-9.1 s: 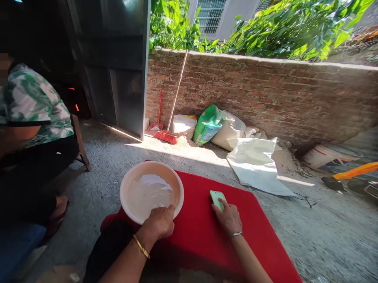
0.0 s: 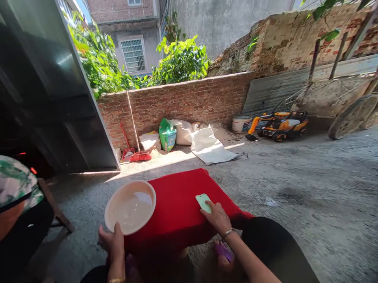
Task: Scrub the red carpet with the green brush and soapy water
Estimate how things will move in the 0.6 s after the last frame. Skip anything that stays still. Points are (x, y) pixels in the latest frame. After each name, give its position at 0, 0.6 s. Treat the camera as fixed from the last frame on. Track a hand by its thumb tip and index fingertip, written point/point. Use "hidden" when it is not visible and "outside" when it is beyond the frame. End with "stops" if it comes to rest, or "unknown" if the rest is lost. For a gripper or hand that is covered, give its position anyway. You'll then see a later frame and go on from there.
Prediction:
green scrub brush: (204, 203) (210, 196)
left hand: (116, 218)/(107, 217) (140, 220)/(143, 222)
right hand: (197, 210)/(195, 202) (207, 203)/(206, 197)

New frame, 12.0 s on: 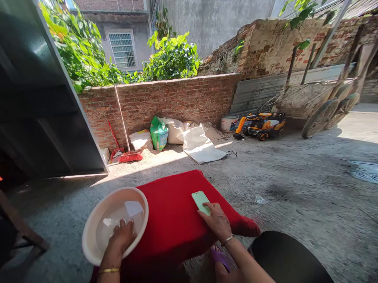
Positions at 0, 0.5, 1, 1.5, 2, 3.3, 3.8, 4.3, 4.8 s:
green scrub brush: (201, 202) (186, 200) (200, 201) (183, 195) (204, 195) (160, 198) (201, 183) (166, 191) (178, 183)
right hand: (201, 211)/(199, 206) (187, 210)/(185, 204) (197, 209)/(197, 204) (184, 203)/(183, 199) (195, 201)/(196, 197) (162, 208)/(161, 202) (199, 188)/(201, 189) (168, 199)/(167, 195) (178, 189)/(179, 188)

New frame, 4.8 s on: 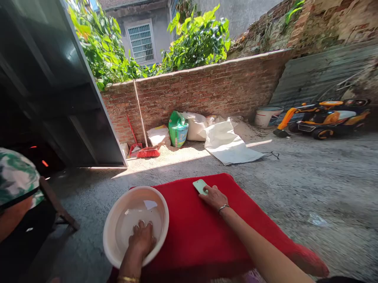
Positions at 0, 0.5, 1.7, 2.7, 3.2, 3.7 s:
green scrub brush: (201, 187) (200, 186) (187, 183) (224, 174) (253, 184) (200, 198)
right hand: (201, 194)/(201, 193) (199, 194)/(199, 192) (187, 189)/(186, 187) (212, 179)/(217, 177) (252, 184)/(249, 190) (204, 207)/(201, 201)

